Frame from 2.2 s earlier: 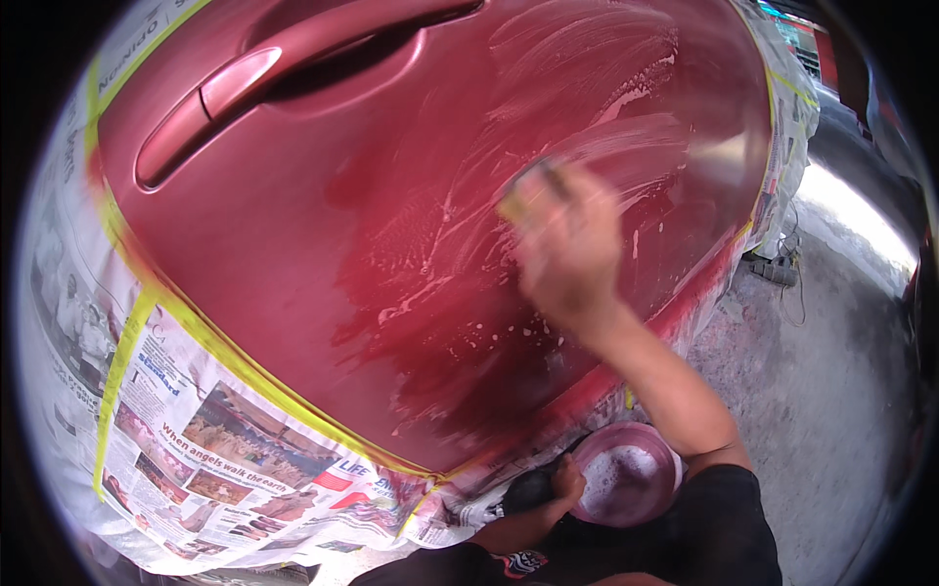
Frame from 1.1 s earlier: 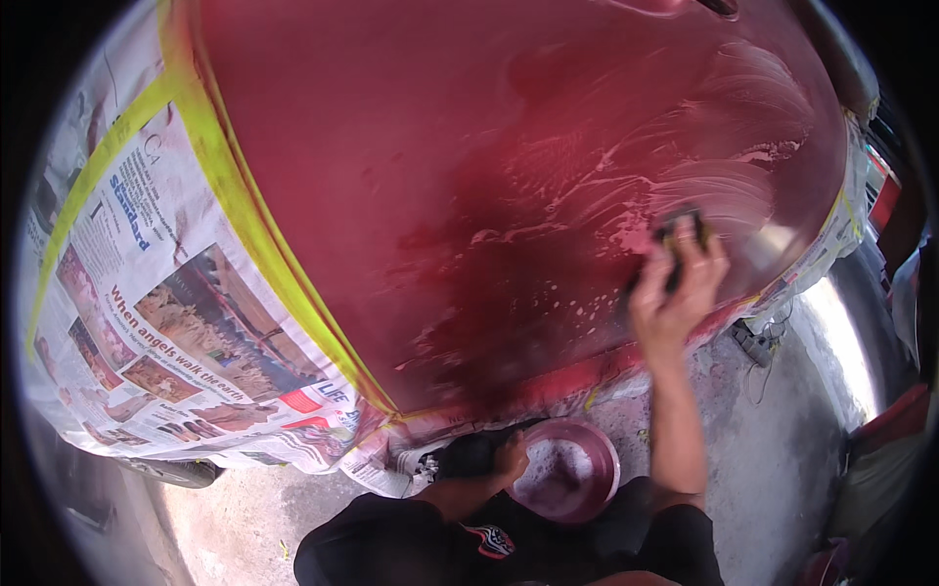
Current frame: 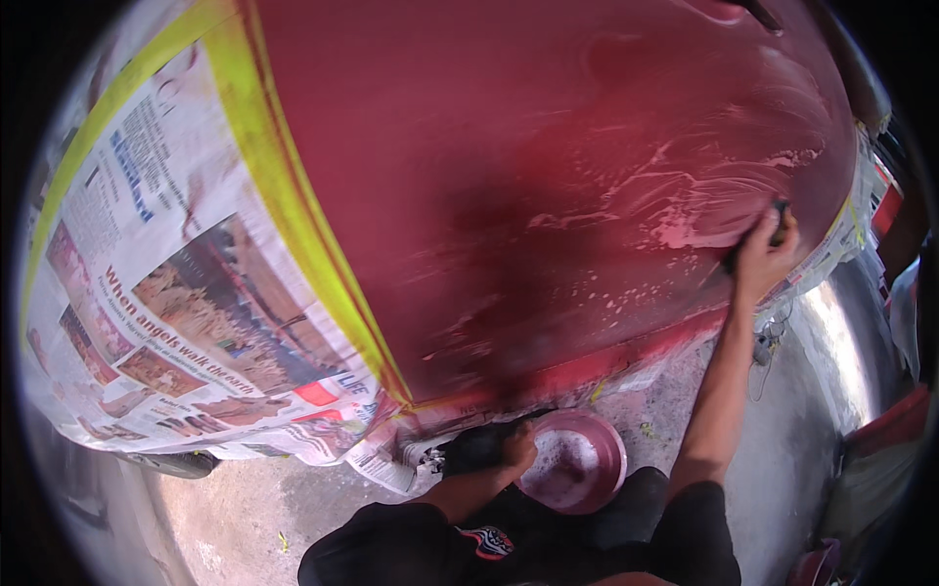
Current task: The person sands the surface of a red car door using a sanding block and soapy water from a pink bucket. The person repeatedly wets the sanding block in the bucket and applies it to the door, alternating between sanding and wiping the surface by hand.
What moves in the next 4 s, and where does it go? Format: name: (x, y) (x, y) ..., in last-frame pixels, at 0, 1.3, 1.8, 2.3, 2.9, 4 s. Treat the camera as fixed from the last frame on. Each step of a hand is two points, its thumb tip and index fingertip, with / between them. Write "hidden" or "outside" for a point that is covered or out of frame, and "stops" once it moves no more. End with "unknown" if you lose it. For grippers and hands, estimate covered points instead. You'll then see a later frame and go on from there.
sanding block wrapped in sandpaper: (769, 229) (658, 207) (732, 217) (778, 232) (751, 205) (755, 211)
right hand: (757, 213)/(769, 203) (712, 218)/(725, 200) (737, 221)/(747, 207) (771, 218)/(778, 205) (755, 210)/(768, 196) (740, 213)/(757, 200)

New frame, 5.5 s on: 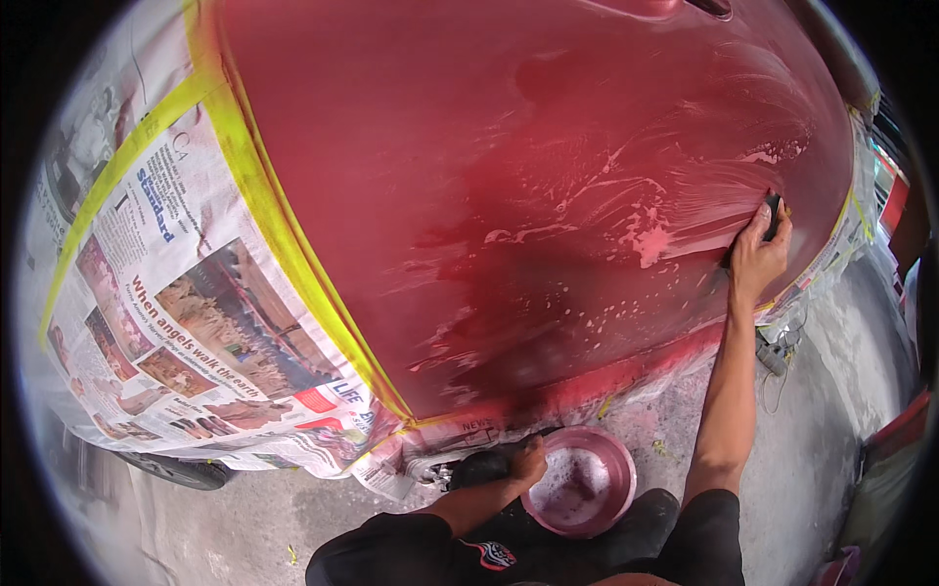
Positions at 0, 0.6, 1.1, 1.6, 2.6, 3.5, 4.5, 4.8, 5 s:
sanding block wrapped in sandpaper: (769, 218) (774, 244) (750, 352) (750, 358) (723, 247) (633, 183) (667, 203) (613, 193) (692, 170)
left hand: (536, 454)/(537, 438) (544, 442)/(537, 422) (629, 253)/(626, 189) (757, 250)/(756, 201) (691, 270)/(759, 227) (597, 199)/(663, 188) (639, 213)/(693, 211) (575, 213)/(651, 200) (666, 188)/(719, 179)
right hand: (750, 207)/(764, 196) (774, 231)/(784, 222) (774, 343)/(776, 333) (773, 349)/(774, 342) (687, 320)/(690, 311) (656, 316)/(683, 314) (666, 323)/(694, 319) (668, 326)/(692, 320) (652, 326)/(656, 318)

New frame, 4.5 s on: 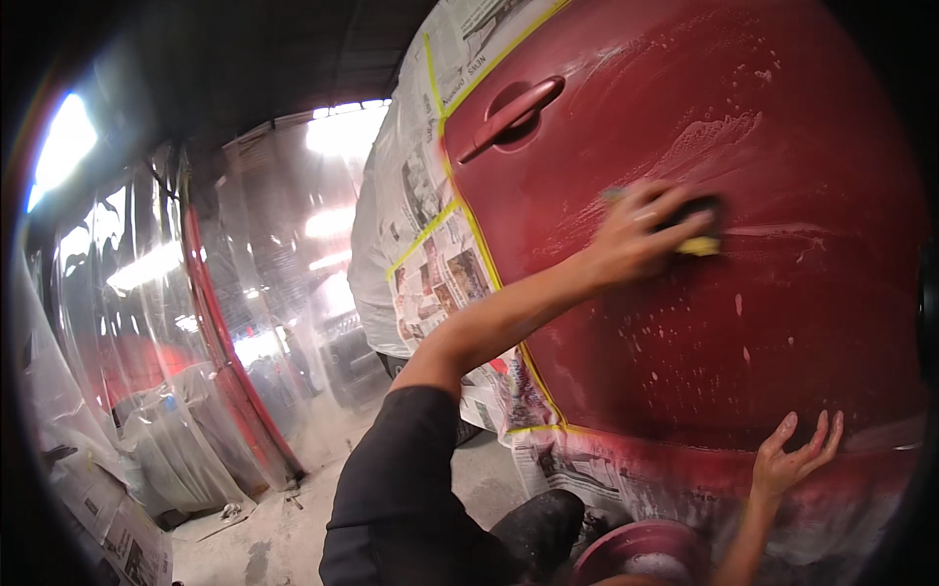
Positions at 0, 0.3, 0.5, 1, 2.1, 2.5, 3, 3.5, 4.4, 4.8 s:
sanding block wrapped in sandpaper: (684, 224) (644, 229) (735, 187) (716, 91) (631, 145) (679, 145) (643, 198) (637, 166) (653, 126) (636, 157)
left hand: (673, 242)/(710, 223) (638, 253)/(668, 225) (731, 218)/(761, 180) (718, 116)/(745, 85) (624, 168)/(649, 143) (666, 177)/(691, 151) (659, 207)/(682, 178) (640, 182)/(659, 152) (654, 151)/(673, 119) (641, 180)/(661, 156)
right hand: (800, 415)/(830, 413) (788, 410)/(815, 406) (766, 403)/(774, 394) (786, 421)/(793, 412) (773, 426)/(786, 417) (776, 421)/(793, 409) (784, 427)/(795, 416) (779, 427)/(788, 416) (772, 426)/(782, 415) (759, 431)/(769, 420)

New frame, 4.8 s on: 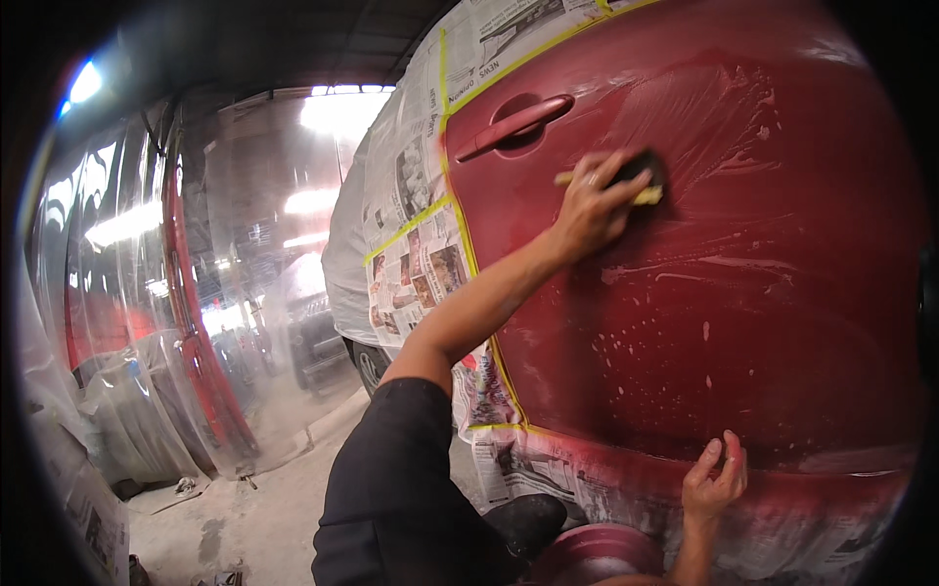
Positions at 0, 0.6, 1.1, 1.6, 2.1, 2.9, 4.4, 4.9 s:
sanding block wrapped in sandpaper: (631, 179) (661, 67) (670, 106) (721, 160) (681, 205) (761, 101) (617, 200) (650, 166)
left hand: (632, 200)/(654, 181) (662, 91)/(673, 66) (666, 133)/(684, 112) (716, 182)/(737, 163) (676, 231)/(699, 211) (754, 126)/(775, 108) (626, 209)/(644, 185) (663, 171)/(683, 144)
right hand: (719, 443)/(728, 434) (703, 428)/(711, 417) (702, 434)/(710, 425) (713, 434)/(721, 425) (729, 437)/(741, 427) (723, 434)/(735, 424) (677, 430)/(691, 419) (705, 440)/(719, 427)

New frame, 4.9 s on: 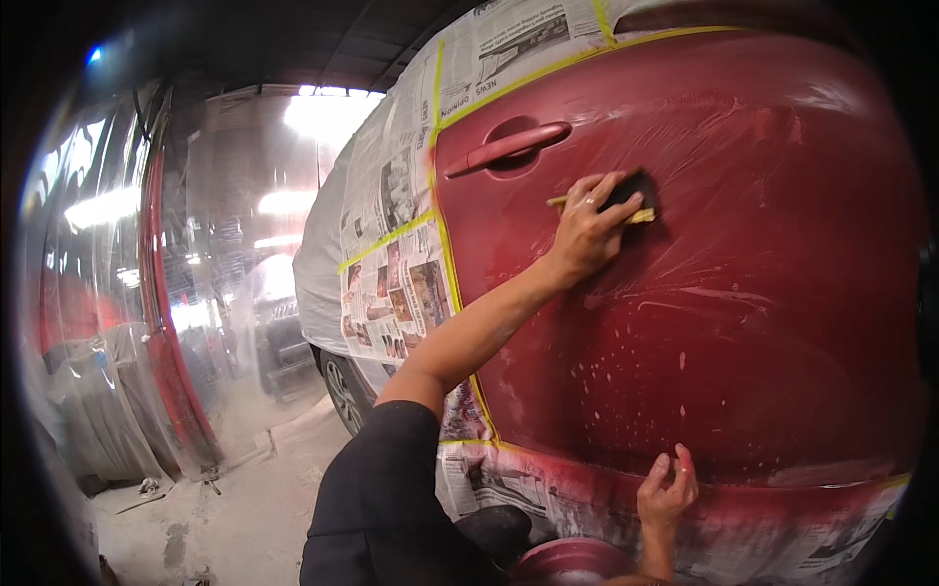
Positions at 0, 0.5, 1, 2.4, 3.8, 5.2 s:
sanding block wrapped in sandpaper: (622, 198) (631, 193) (697, 195) (570, 452) (567, 461) (544, 465)
left hand: (633, 203)/(656, 180) (637, 206)/(666, 186) (693, 212)/(722, 195) (566, 427)/(584, 429) (541, 460)/(547, 454) (530, 446)/(551, 439)
right hand: (663, 455)/(677, 443) (680, 459)/(697, 447) (677, 453)/(692, 442) (602, 453)/(623, 432) (573, 454)/(605, 440) (559, 458)/(588, 431)

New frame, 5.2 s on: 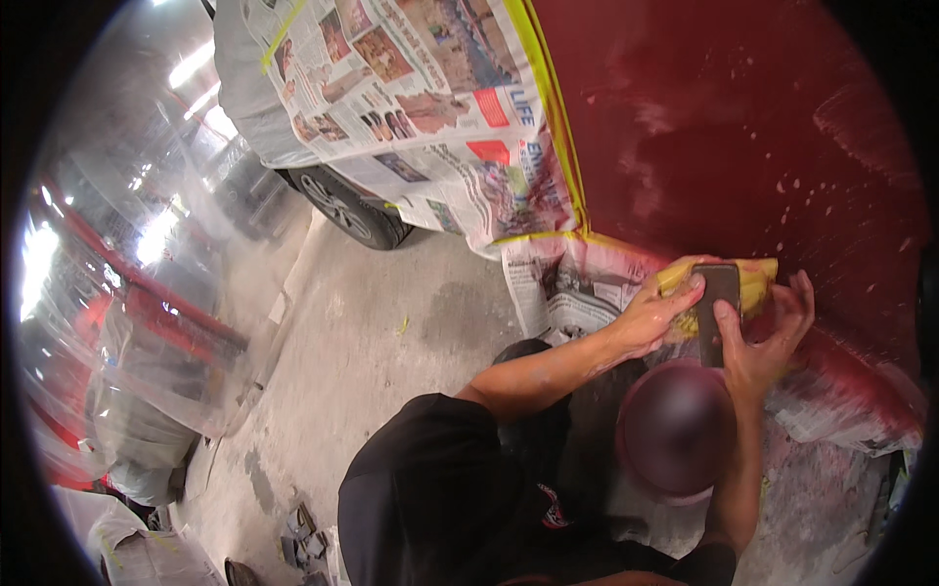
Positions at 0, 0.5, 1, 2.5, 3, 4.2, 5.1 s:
sanding block wrapped in sandpaper: (717, 308) (698, 287) (694, 308) (684, 436) hidden hidden hidden
pink bucket: (676, 432) (676, 432) (676, 432) (676, 432) (676, 432) (668, 408) (679, 412)
left hand: (701, 278)/(720, 263) (684, 255)/(699, 245) (710, 287)/(711, 297) (668, 437)/(687, 433) unknown
right hand: (734, 297)/(783, 271) (728, 321)/(721, 285) (712, 359)/(709, 322) (822, 384)/(833, 352) (733, 369)/(742, 359) (692, 366)/(700, 362) (698, 372)/(707, 364)

